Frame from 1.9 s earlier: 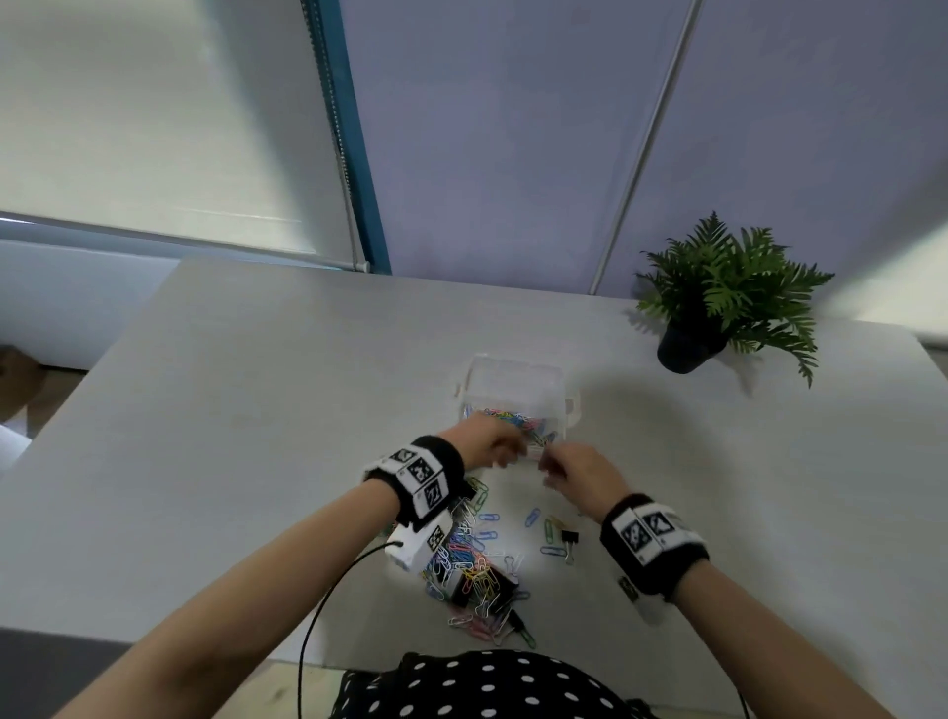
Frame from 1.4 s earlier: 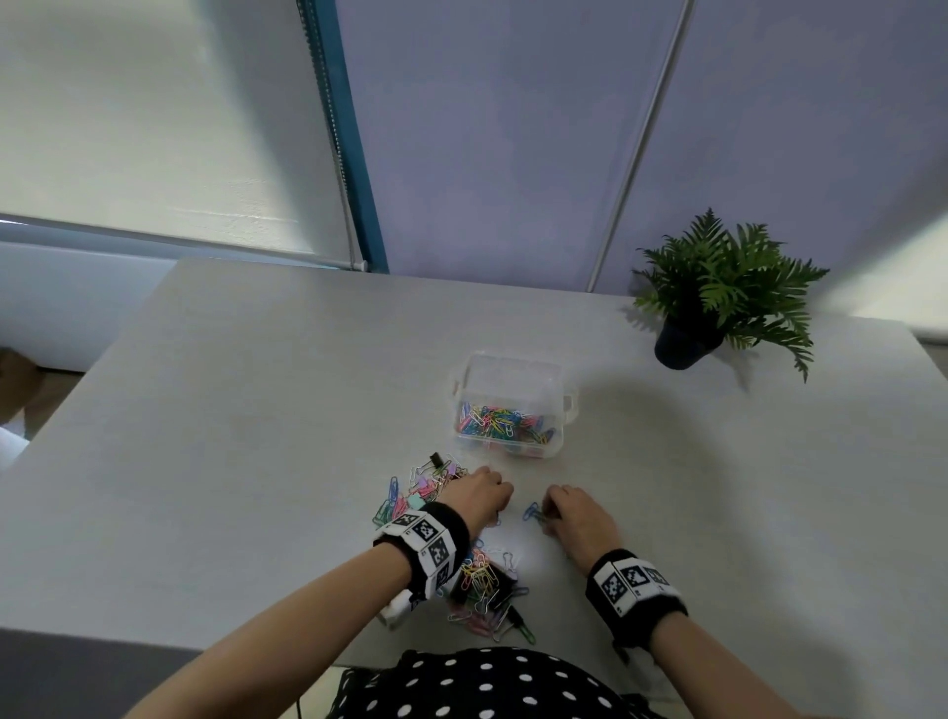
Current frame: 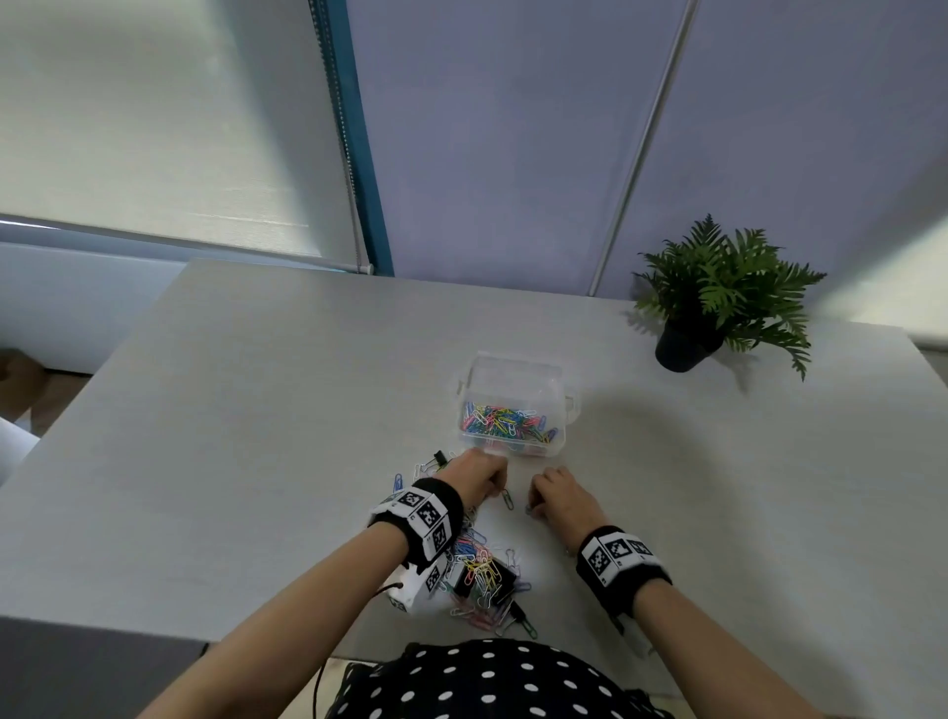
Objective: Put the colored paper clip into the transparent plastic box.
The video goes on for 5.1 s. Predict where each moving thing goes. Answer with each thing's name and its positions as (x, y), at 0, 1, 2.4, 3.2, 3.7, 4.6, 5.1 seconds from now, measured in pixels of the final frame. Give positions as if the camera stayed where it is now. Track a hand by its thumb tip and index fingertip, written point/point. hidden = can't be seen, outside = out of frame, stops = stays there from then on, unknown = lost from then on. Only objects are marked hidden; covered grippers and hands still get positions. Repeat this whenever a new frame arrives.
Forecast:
large black binder clip: (504, 575) (504, 575) (543, 522) (535, 530) (550, 536) stops
left hand: (491, 481)/(497, 480) (507, 479)/(514, 475) (478, 430)/(502, 422) (529, 522)/(536, 499) (500, 485)/(504, 487) (473, 473)/(476, 475) (490, 419)/(489, 417)
right hand: (533, 510)/(535, 500) (590, 471)/(580, 462) (554, 536)/(548, 516) (574, 512)/(570, 501) (537, 512)/(532, 506) (528, 566)/(517, 562) (552, 454)/(552, 443)

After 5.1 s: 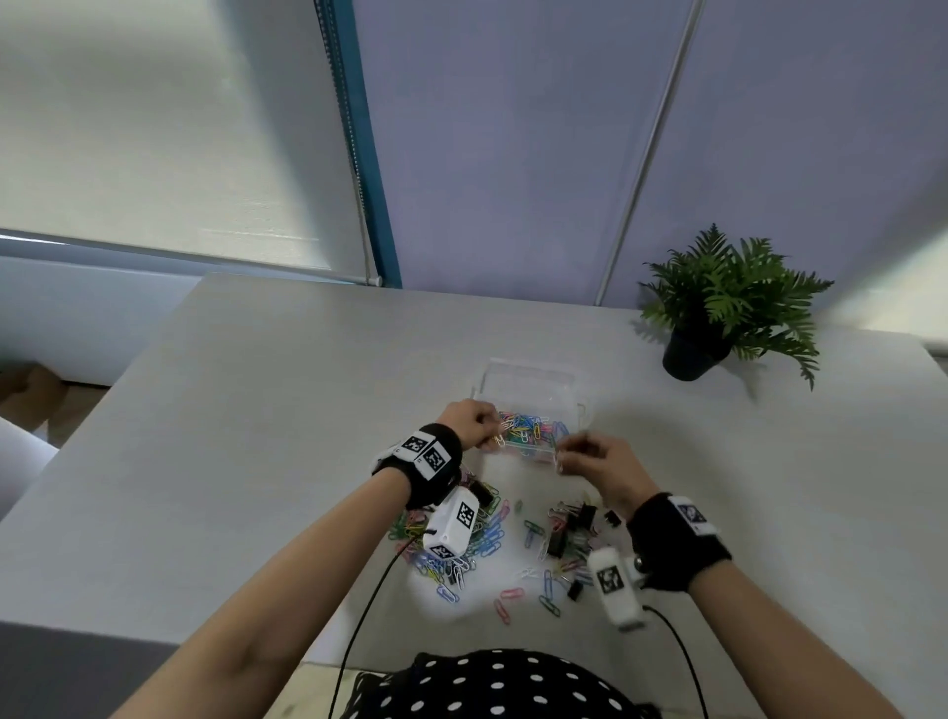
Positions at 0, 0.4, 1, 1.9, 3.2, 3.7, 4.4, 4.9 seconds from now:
left hand: (497, 428)/(496, 426) (499, 411)/(513, 402) (511, 612)/(518, 523) (522, 535)/(522, 513) (493, 424)/(514, 422) (554, 553)/(581, 537) (551, 554)/(563, 528) (552, 537)/(562, 530)
right hand: (559, 463)/(559, 452) (552, 424)/(544, 416) (545, 581)/(531, 511) (552, 618)/(558, 575) (577, 457)/(572, 451) (605, 566)/(604, 547) (591, 564)/(593, 550) (595, 565)/(607, 560)

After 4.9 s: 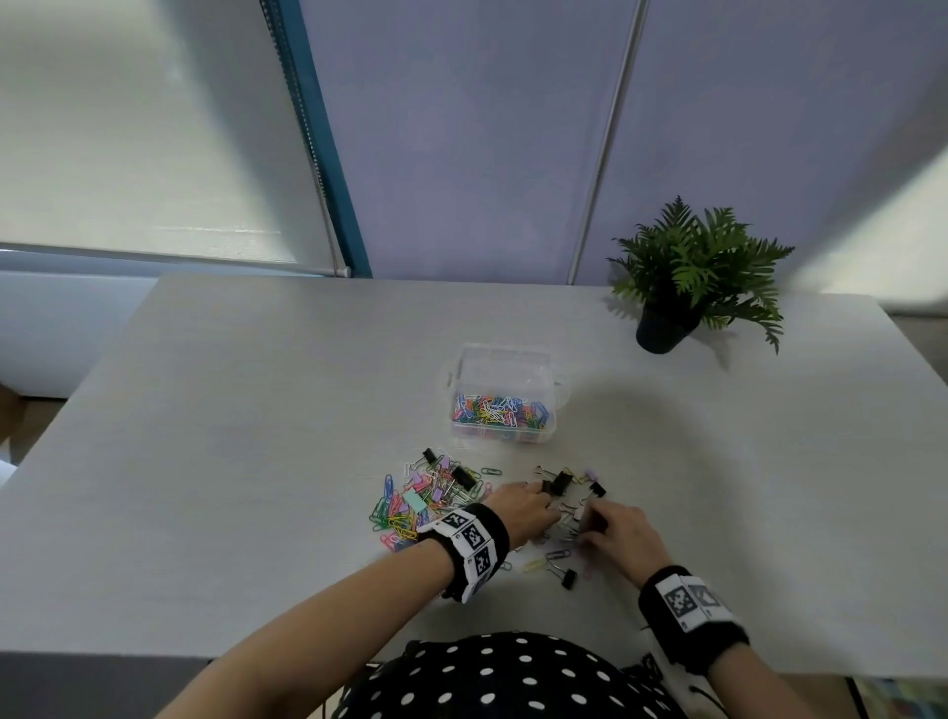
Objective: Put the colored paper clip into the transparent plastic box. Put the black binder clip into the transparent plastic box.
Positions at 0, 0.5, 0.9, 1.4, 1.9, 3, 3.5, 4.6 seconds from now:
left hand: (536, 516)/(545, 508) (494, 431)/(498, 430) (480, 387)/(481, 373) (507, 497)/(520, 489) (518, 501)/(524, 492) (509, 433)/(519, 432) (479, 580)/(495, 570) (523, 543)/(535, 533)
right hand: (579, 540)/(590, 534) (563, 454)/(560, 444) (535, 397)/(530, 393) (583, 559)/(580, 540) (570, 543)/(566, 529) (545, 425)/(540, 413) (575, 539)/(568, 524) (586, 461)/(576, 457)

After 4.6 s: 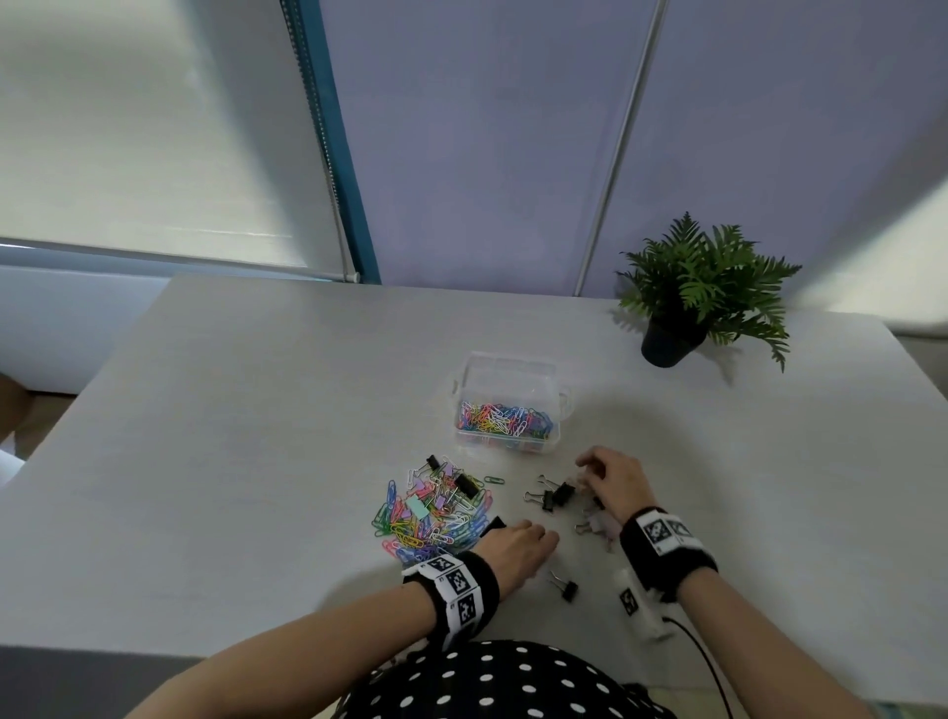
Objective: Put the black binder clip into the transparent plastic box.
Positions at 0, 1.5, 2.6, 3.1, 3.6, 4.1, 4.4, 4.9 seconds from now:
small black binder clip: (547, 501) (547, 501) (571, 485) stops
left hand: (524, 553)/(537, 543) (487, 483)/(494, 470) (553, 477)/(552, 465) (521, 484)/(522, 478) (436, 541)/(455, 526) (445, 523)/(451, 527) (455, 475)/(462, 472) (482, 413)/(489, 395)
right hand: (589, 473)/(579, 468) (555, 435)/(543, 436) (590, 487)/(584, 473) (541, 531)/(538, 523) (485, 570)/(472, 545) (511, 527)/(514, 520) (519, 497)/(521, 487) (529, 415)/(523, 404)

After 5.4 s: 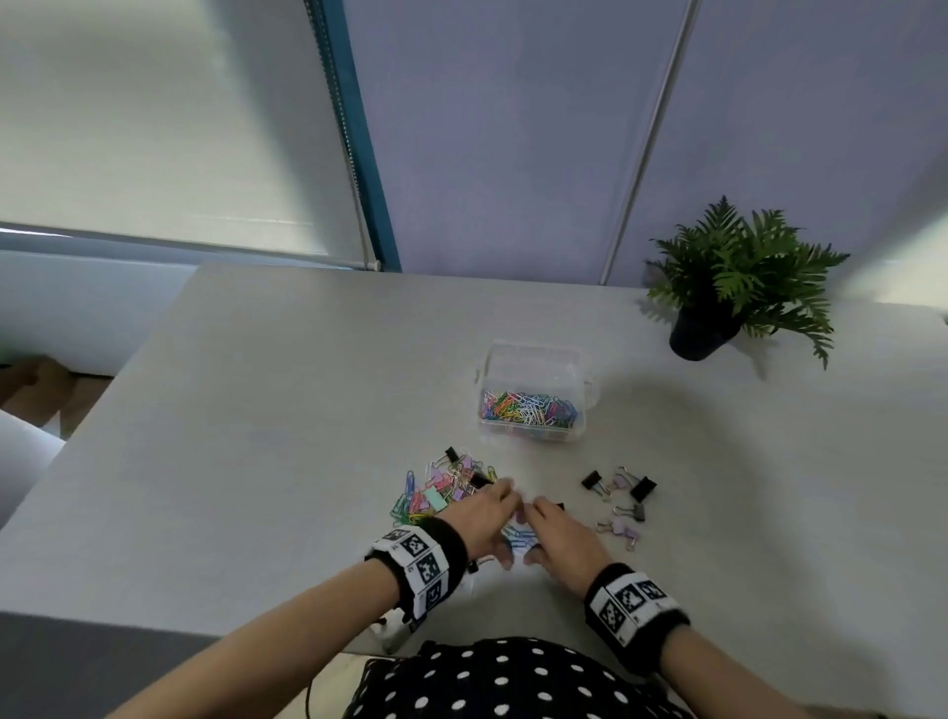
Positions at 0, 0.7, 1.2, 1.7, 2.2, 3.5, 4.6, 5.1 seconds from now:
left hand: (508, 549)/(515, 508) (505, 517)/(509, 516) (501, 390)/(507, 391) (493, 466)/(503, 461) (452, 465)/(456, 438) (508, 399)/(521, 387) (482, 494)/(491, 492) (490, 495)/(495, 492)
right hand: (527, 553)/(521, 516) (534, 534)/(535, 530) (555, 416)/(560, 411) (525, 477)/(521, 458) (496, 509)/(497, 486) (556, 405)/(551, 397) (538, 518)/(532, 509) (540, 519)/(530, 517)

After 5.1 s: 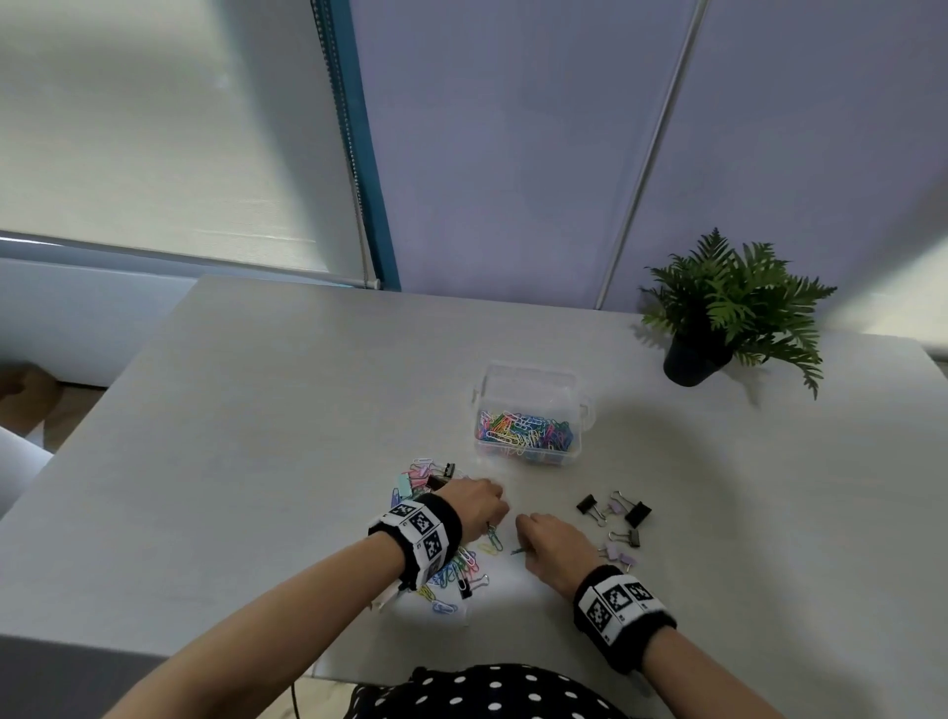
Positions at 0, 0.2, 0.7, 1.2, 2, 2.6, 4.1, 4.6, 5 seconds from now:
left hand: (485, 518)/(490, 515) (498, 482)/(504, 488) (493, 421)/(505, 411) (495, 527)/(494, 527) (407, 492)/(415, 485) (442, 474)/(449, 471) (502, 423)/(511, 415) (441, 423)/(466, 420) (390, 537)/(388, 493)
right hand: (535, 543)/(526, 541) (541, 510)/(544, 505) (567, 440)/(559, 432) (577, 597)/(568, 564) (467, 554)/(470, 540) (495, 541)/(489, 536) (548, 431)/(549, 425) (547, 435)/(530, 434) (440, 517)/(410, 486)

